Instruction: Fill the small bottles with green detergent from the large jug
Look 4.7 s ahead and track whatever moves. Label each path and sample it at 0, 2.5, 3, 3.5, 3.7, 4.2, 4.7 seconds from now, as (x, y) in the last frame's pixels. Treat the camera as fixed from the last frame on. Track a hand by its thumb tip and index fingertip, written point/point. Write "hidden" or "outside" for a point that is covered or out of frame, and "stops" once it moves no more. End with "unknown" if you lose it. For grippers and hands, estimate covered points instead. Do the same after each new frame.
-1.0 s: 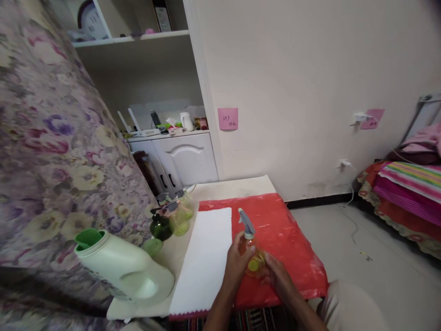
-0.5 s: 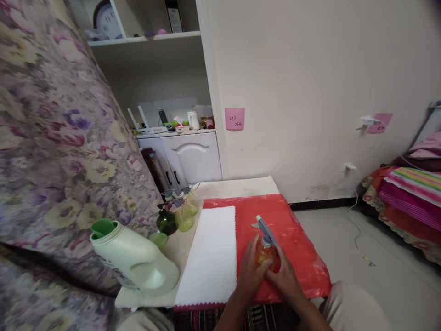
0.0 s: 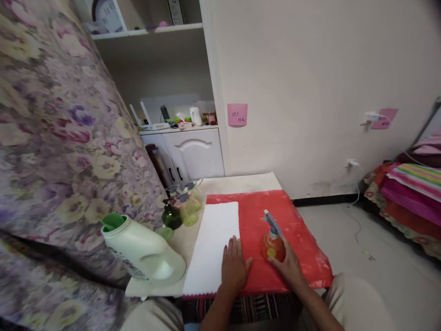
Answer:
left hand: (250, 258)/(240, 241) (217, 256)/(215, 243) unknown

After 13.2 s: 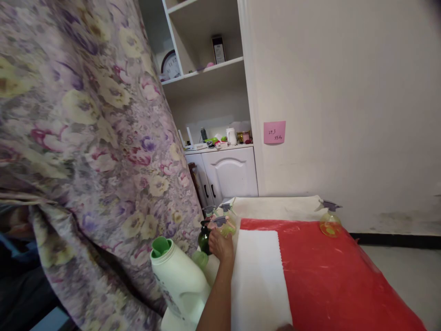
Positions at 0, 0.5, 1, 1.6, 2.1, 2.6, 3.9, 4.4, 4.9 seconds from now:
ribbed yellow bottle: (227, 234) (228, 236) (257, 269) outside outside outside outside outside outside
grey spray head with tube: (220, 221) (224, 225) (244, 244) (284, 267) (292, 275) (296, 280) (304, 294) (316, 303) (325, 301)
left hand: (227, 233)/(216, 229) (227, 237)/(218, 229) (255, 262)/(244, 249) (293, 297)/(294, 285) (297, 293)/(307, 295) (297, 303)/(304, 289) (312, 322)/(334, 317) outside/(322, 304) outside/(331, 289)

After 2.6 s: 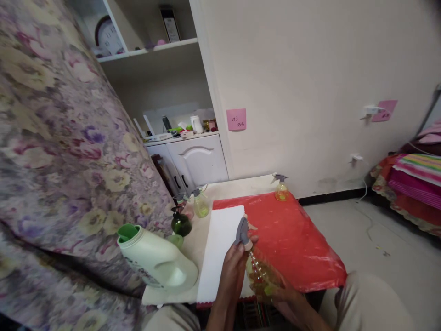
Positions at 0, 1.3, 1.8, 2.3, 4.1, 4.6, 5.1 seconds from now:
ribbed yellow bottle: (261, 278) (261, 284) (264, 281) (271, 269) (242, 284) (247, 286) (253, 281)
grey spray head with tube: (243, 232) (246, 237) (254, 241) (257, 237) (234, 247) (237, 242) (237, 239)
left hand: (243, 245)/(249, 236) (248, 250)/(263, 245) (264, 255)/(259, 242) (266, 250)/(263, 230) (242, 266)/(250, 248) (247, 258)/(252, 244) (249, 250)/(250, 241)

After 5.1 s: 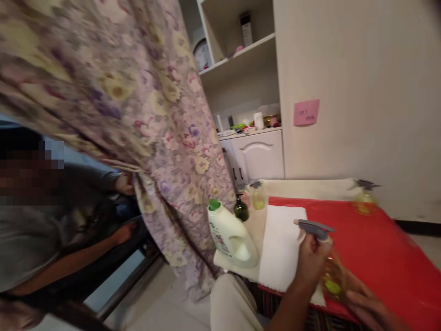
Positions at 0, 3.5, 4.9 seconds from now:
ribbed yellow bottle: (334, 277) (358, 274) (355, 251)
grey spray head with tube: (316, 230) (332, 229) (325, 195)
left hand: (336, 244)/(332, 237) (357, 242)/(352, 239) (344, 203)/(342, 204)
right hand: (350, 291)/(335, 262) (363, 290)/(343, 262) (361, 276)/(349, 246)

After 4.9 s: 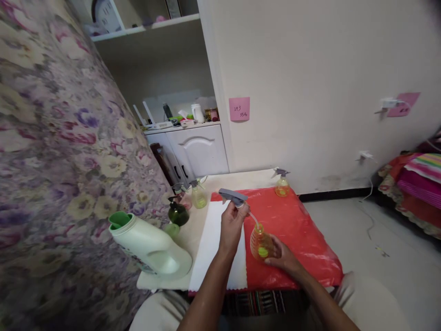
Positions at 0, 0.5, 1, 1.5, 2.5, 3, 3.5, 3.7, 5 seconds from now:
grey spray head with tube: (234, 198) (216, 204) (208, 218) (208, 230) (210, 235) (209, 239) (211, 242) (208, 242) (197, 249)
large pale green detergent jug: (150, 246) (150, 246) (150, 246) (150, 246) (150, 246) (150, 246) (150, 246) (150, 246) (144, 260)
left hand: (247, 204)/(248, 204) (228, 206)/(230, 202) (216, 217)/(217, 210) (216, 228)/(215, 227) (222, 235)/(218, 233) (220, 239)/(218, 239) (217, 245)/(212, 239) (216, 248)/(209, 240) unknown
right hand: (267, 262)/(263, 236) (266, 257)/(266, 234) (267, 255)/(270, 233) (270, 252)/(273, 230) (269, 254)/(275, 231) (275, 264)/(282, 241) (256, 283)/(250, 264) (245, 292)/(234, 272) (141, 270)/(148, 253)

